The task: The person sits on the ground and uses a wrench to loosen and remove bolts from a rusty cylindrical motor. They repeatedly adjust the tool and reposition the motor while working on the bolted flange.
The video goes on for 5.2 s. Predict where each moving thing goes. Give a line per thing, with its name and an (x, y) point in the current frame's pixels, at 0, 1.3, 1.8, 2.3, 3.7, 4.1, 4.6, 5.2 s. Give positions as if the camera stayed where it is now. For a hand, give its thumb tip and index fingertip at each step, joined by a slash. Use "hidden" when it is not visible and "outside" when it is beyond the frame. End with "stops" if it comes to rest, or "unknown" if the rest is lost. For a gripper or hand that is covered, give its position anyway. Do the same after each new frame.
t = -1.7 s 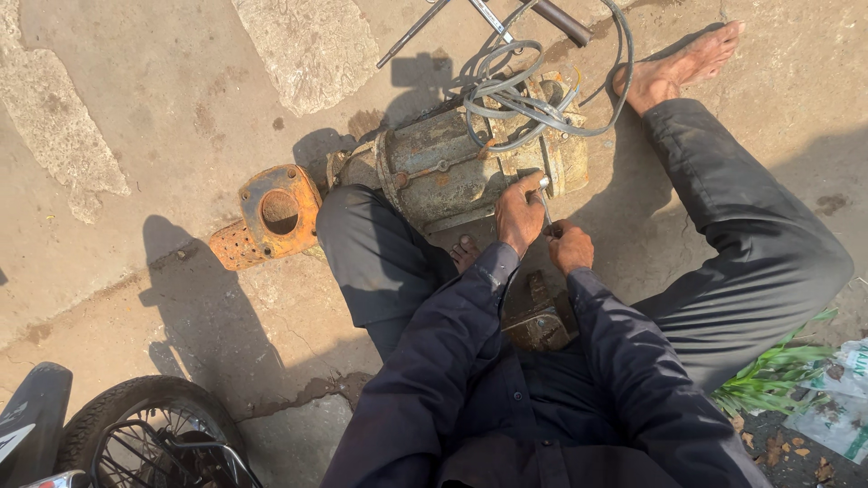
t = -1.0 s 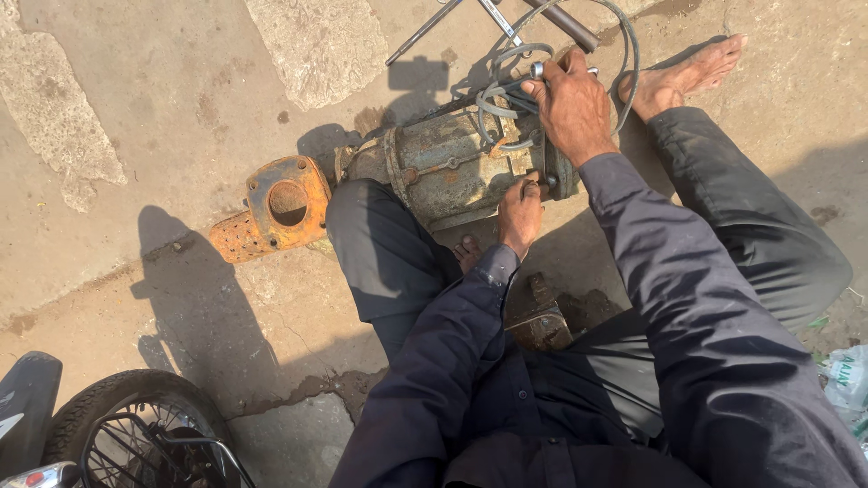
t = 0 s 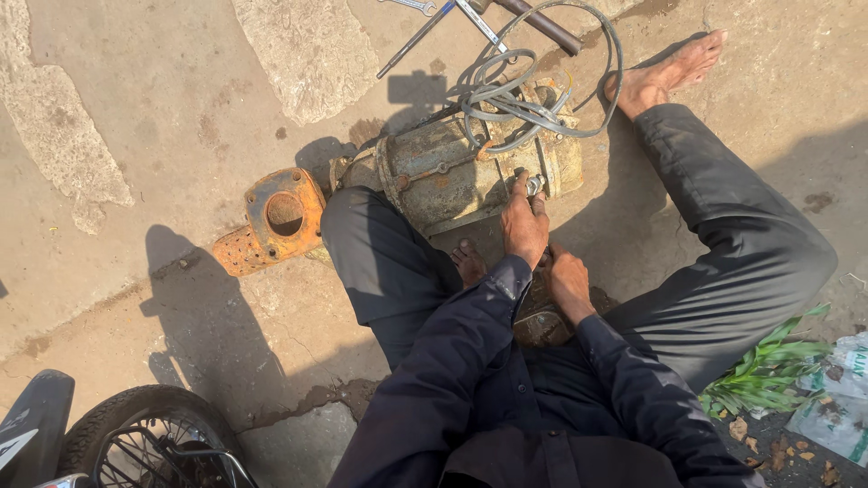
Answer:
silver double-ended ring wrench: (541, 220) (559, 234) (520, 121) (537, 207) (634, 254) (628, 250) stops
left hand: (538, 198)/(524, 174) (539, 192)/(535, 181) (526, 186)/(537, 184) (521, 184)/(541, 190) (533, 176)/(534, 178) (534, 173)/(534, 179) (530, 169)/(540, 181) (529, 175)/(536, 187)
right hand: (539, 255)/(544, 244) (558, 260)/(570, 245) (492, 83)/(519, 79) (526, 211)/(535, 193) (680, 234)/(673, 242) (668, 226)/(662, 236) (662, 223)/(658, 235) (660, 222)/(658, 233)

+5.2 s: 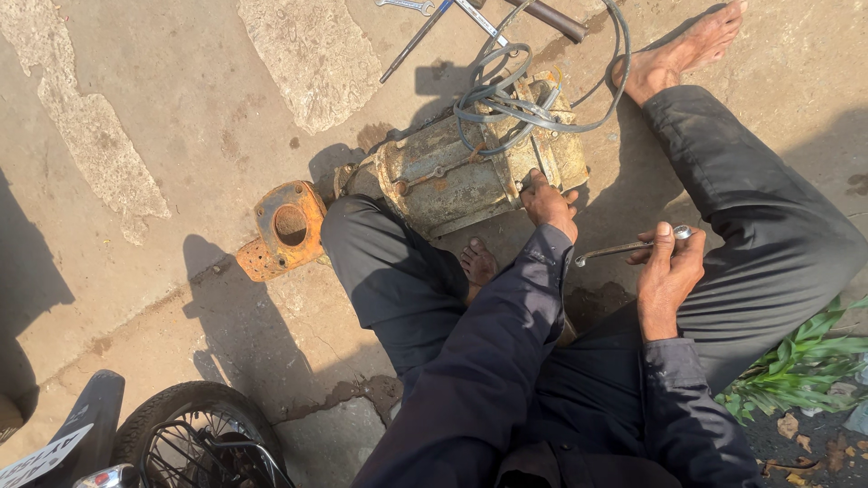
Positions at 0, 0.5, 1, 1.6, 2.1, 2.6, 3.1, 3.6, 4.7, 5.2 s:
silver double-ended ring wrench: (629, 247) (630, 247) (631, 248) (630, 246) (597, 233) (533, 252) (579, 216) (626, 222) hidden hidden
small metal nut: (530, 179) (536, 181) (535, 181) (535, 183) (501, 242) (487, 219) (384, 114) (451, 90) (358, 95) (368, 59)
left hand: (533, 171)/(543, 182) (532, 174)/(538, 175) (535, 172)/(542, 176) (524, 176)/(537, 178) (491, 226)/(504, 242) (474, 207)/(501, 218) (394, 102)/(391, 99) (453, 94)/(454, 86) (368, 87)/(359, 85) (374, 57)/(366, 46)
right hand: (666, 217)/(666, 228) (665, 214)/(665, 228) (667, 214)/(666, 228) (667, 214)/(668, 228) (619, 254)/(614, 240) (548, 277)/(556, 265) (584, 242)/(580, 258) (626, 243)/(604, 263) unknown

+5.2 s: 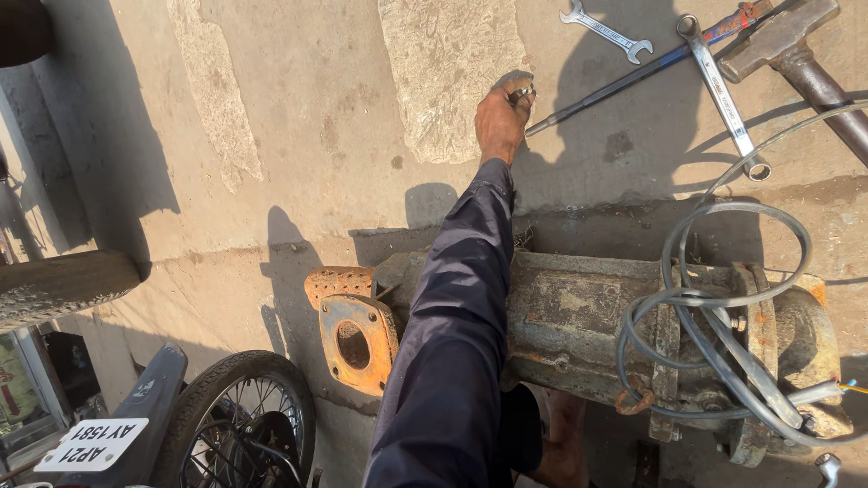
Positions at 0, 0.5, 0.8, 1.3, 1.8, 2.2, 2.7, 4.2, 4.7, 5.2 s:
silver double-ended ring wrench: hidden hidden outside (704, 456) (709, 456) (704, 487) (712, 448) outside (699, 427) (690, 416)
left hand: (533, 92)/(526, 72) (484, 129)/(477, 97) (529, 262)/(530, 231) (650, 417)/(646, 381) (654, 422)/(655, 384) (651, 414)/(652, 377) (651, 418)/(652, 382) (640, 408)/(637, 370) (633, 403)/(632, 370) (622, 420)/(621, 388)

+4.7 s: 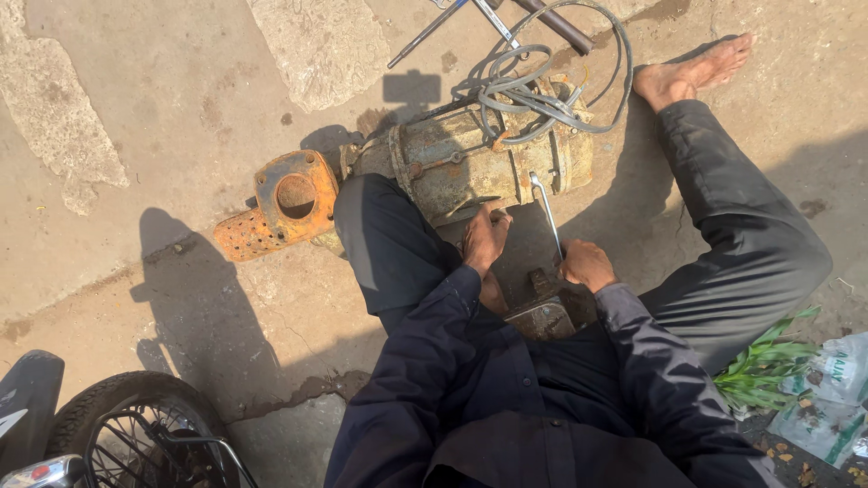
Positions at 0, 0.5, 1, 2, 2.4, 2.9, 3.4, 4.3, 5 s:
silver double-ended ring wrench: (549, 221) (539, 198) (550, 194) (559, 145) (568, 184) (548, 207) (565, 191) (578, 174) (542, 206)
left hand: (508, 218)/(500, 202) (505, 228)/(498, 213) (509, 229)/(502, 213) (514, 220)/(506, 204) (515, 223)/(507, 207) (514, 224)/(506, 207) (510, 225)/(503, 209) (529, 221)/(520, 190) (521, 220)/(518, 194)
right hand: (559, 266)/(558, 254) (531, 217)/(536, 213) (547, 210)/(552, 209) (554, 152)/(554, 147) (561, 196)/(563, 194) (544, 214)/(543, 198) (558, 204)/(558, 201) (574, 178)/(579, 179) (535, 224)/(532, 219)

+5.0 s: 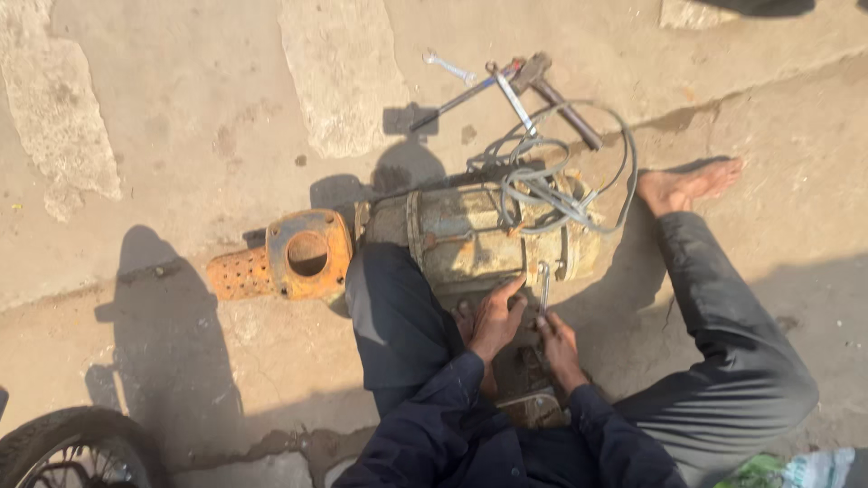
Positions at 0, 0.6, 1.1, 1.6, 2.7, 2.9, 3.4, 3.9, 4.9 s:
silver double-ended ring wrench: (545, 290) (566, 277) (574, 242) (561, 250) (557, 325) (585, 329) (597, 349) (535, 458) (610, 338)
left hand: (523, 300)/(522, 274) (524, 288)/(519, 255) (531, 294)/(524, 256) (530, 297)/(526, 264) (522, 299)/(523, 270) (522, 303)/(522, 275) (523, 405)/(509, 390) (492, 428)/(496, 418) (516, 313)/(509, 290)
right hand: (537, 307)/(533, 299) (571, 290)/(575, 276) (595, 235)/(603, 235) (565, 237)/(566, 230) (556, 338)/(549, 339) (596, 353)/(590, 352) (596, 384)/(605, 388) outside/(548, 487) (616, 369)/(609, 356)

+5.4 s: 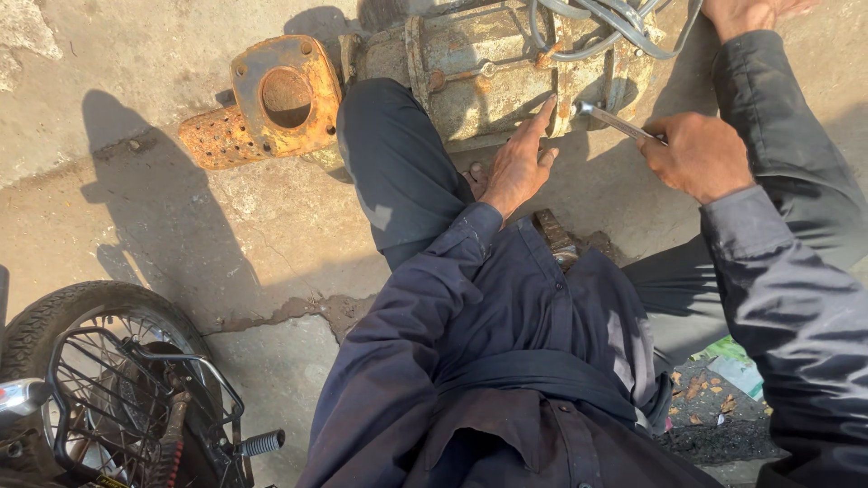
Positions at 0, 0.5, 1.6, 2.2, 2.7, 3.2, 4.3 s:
silver double-ended ring wrench: (627, 129) hidden (576, 129) (579, 128) (583, 126) (587, 119) (613, 80)
left hand: (557, 155)/(550, 96) (556, 153)/(552, 101) (537, 165)/(535, 116) (541, 163)/(533, 113) (548, 158)/(537, 108) (550, 150)/(539, 91) (558, 155)/(552, 105)

